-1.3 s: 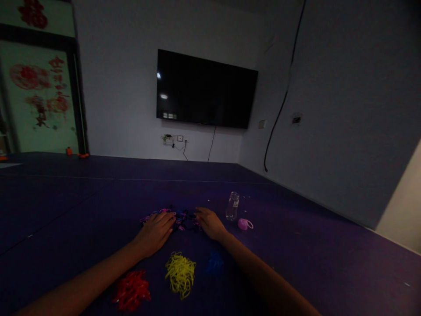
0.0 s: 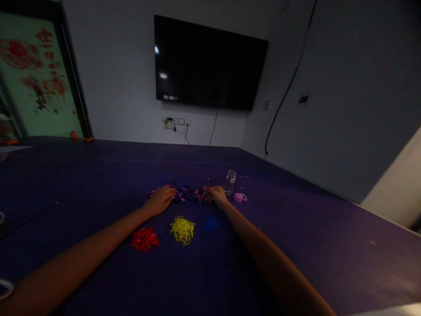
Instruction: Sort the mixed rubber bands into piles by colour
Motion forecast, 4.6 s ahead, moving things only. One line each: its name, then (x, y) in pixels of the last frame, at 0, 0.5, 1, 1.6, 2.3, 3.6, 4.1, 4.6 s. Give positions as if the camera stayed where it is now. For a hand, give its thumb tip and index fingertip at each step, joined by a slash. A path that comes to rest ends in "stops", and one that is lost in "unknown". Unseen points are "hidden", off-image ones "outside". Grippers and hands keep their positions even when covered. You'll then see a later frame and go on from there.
blue rubber band: (206, 194) (210, 215) hidden hidden hidden hidden hidden hidden
left hand: (174, 197)/(178, 197) (178, 201)/(183, 197) (177, 202)/(183, 196) (177, 201)/(183, 198) (179, 203)/(184, 197) (182, 201)/(186, 199) stops
right hand: (202, 187)/(202, 197) (203, 204)/(207, 212) (204, 183)/(203, 193) (199, 195)/(193, 193) (192, 202)/(182, 197) (198, 199)/(194, 200) (198, 199)/(193, 200) (198, 198)/(193, 195)

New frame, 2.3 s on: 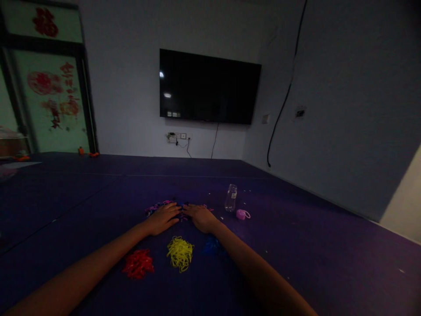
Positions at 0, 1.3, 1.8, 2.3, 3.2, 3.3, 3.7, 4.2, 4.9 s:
left hand: (178, 221)/(183, 213) (181, 218)/(185, 216) (182, 219)/(189, 217) (181, 218)/(186, 215) (182, 221)/(190, 216) (183, 220)/(190, 217) (182, 220)/(190, 217) (180, 218)/(186, 213) (181, 219)/(185, 214)
right hand: (192, 219)/(181, 213) (198, 216)/(194, 217) (198, 216)/(193, 216) (198, 215)/(192, 211) unknown

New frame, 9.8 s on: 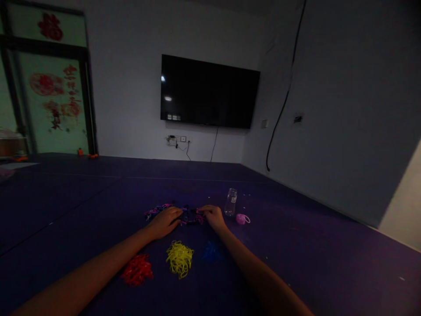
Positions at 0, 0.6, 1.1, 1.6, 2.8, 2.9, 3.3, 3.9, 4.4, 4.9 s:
blue rubber band: (197, 212) (193, 215) (209, 242) hidden hidden hidden hidden hidden hidden hidden
left hand: (179, 221)/(186, 215) (177, 222)/(192, 216) (179, 220)/(188, 213) (179, 220)/(187, 213) (173, 216)/(176, 218) (173, 215)/(175, 219) (172, 215)/(175, 216) (173, 216)/(176, 221) (178, 220)/(183, 222) (177, 221)/(186, 218)
right hand: (204, 212)/(196, 212) (191, 212)/(192, 219) (207, 239)/(207, 238) (208, 239)/(206, 238) (194, 218)/(192, 219) (194, 219)/(192, 219) (195, 219)/(193, 222) (195, 219)/(194, 222) (192, 219)/(186, 212) (188, 219)/(183, 215)

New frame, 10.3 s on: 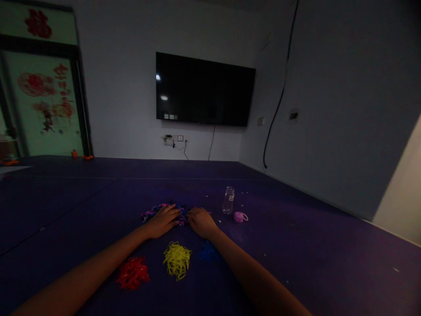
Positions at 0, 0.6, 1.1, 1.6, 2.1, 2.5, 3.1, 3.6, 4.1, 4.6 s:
blue rubber band: hidden hidden hidden hidden hidden hidden (177, 216) (198, 231) (209, 249) hidden
left hand: (177, 223)/(183, 215) (177, 222)/(182, 215) (175, 221)/(180, 217) (176, 221)/(182, 218) (175, 221)/(182, 219) (175, 220)/(182, 219) (175, 218)/(181, 216) (192, 231)/(202, 232) (204, 261)/(219, 258) (172, 215)/(177, 215)
right hand: (190, 219)/(185, 218) (188, 220)/(182, 213) (190, 219)/(183, 214) (188, 221)/(183, 216) (188, 221)/(182, 216) (192, 213)/(188, 211) (199, 207)/(196, 210) (199, 207)/(196, 211) (205, 203)/(200, 203) (204, 203)/(199, 203)

